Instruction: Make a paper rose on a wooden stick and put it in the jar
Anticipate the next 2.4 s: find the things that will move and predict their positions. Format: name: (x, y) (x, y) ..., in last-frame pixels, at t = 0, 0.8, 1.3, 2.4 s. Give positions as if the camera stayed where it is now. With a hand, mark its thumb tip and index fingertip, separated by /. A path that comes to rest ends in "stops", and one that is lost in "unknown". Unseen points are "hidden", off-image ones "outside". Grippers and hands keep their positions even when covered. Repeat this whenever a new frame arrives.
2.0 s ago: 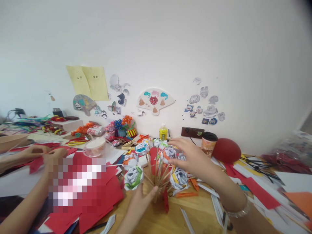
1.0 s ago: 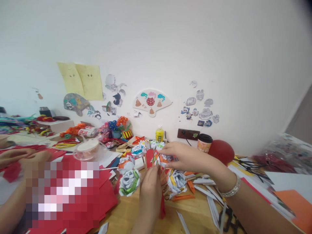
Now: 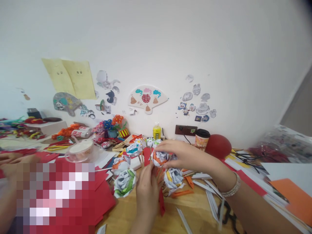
left hand: (152, 171)/(155, 164) (152, 172)/(154, 164) (152, 169)/(154, 162) (148, 177)/(146, 164)
right hand: (163, 167)/(153, 151) (162, 164)/(150, 152) (160, 163)/(149, 152) (157, 161)/(150, 142)

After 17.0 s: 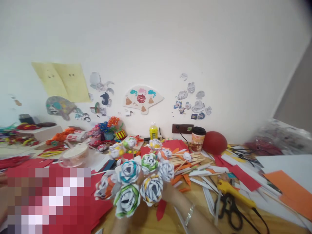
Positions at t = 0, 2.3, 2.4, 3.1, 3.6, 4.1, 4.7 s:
red paper strip: (161, 209) (163, 186) (164, 185) (182, 183) (186, 188) (188, 187) (187, 182)

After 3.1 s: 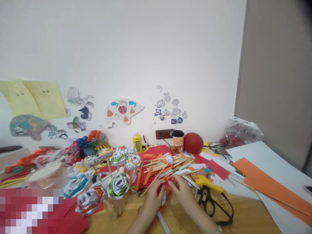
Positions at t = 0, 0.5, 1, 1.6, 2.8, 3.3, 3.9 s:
red paper strip: (166, 186) (170, 190) (171, 189) (170, 184) (170, 187) (166, 190) (187, 219)
left hand: (164, 183)/(168, 181) (169, 188)/(171, 193) (169, 187)/(169, 194) (168, 184)/(167, 193) (170, 187)/(169, 192) (168, 190)/(166, 194) (181, 220)/(173, 225)
right hand: (170, 179)/(169, 179) (171, 185)/(170, 189) (173, 185)/(172, 188) (176, 180)/(175, 187) (172, 188)/(169, 186) (171, 192)/(171, 193) (193, 220)/(195, 230)

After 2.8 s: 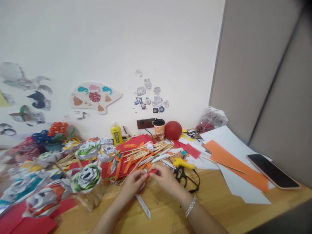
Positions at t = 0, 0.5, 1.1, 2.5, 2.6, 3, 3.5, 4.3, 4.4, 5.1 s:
red paper strip: (151, 174) (147, 177) (161, 199) hidden hidden hidden hidden hidden hidden hidden
white and red paper rose: (150, 146) (150, 146) (150, 146) (150, 146) (150, 146) (150, 146) (168, 148) (162, 165) (161, 168) (161, 162)
left hand: (148, 174)/(147, 179) (147, 177)/(144, 181) (157, 200)/(149, 207) unknown
right hand: (150, 174)/(147, 173) (150, 178)/(149, 180) (167, 198)/(169, 205) (191, 159)/(192, 164) (190, 159)/(191, 164) (177, 154)/(177, 158) (166, 155)/(164, 150) (159, 177)/(161, 155) (158, 179)/(160, 157) (160, 173)/(161, 156)

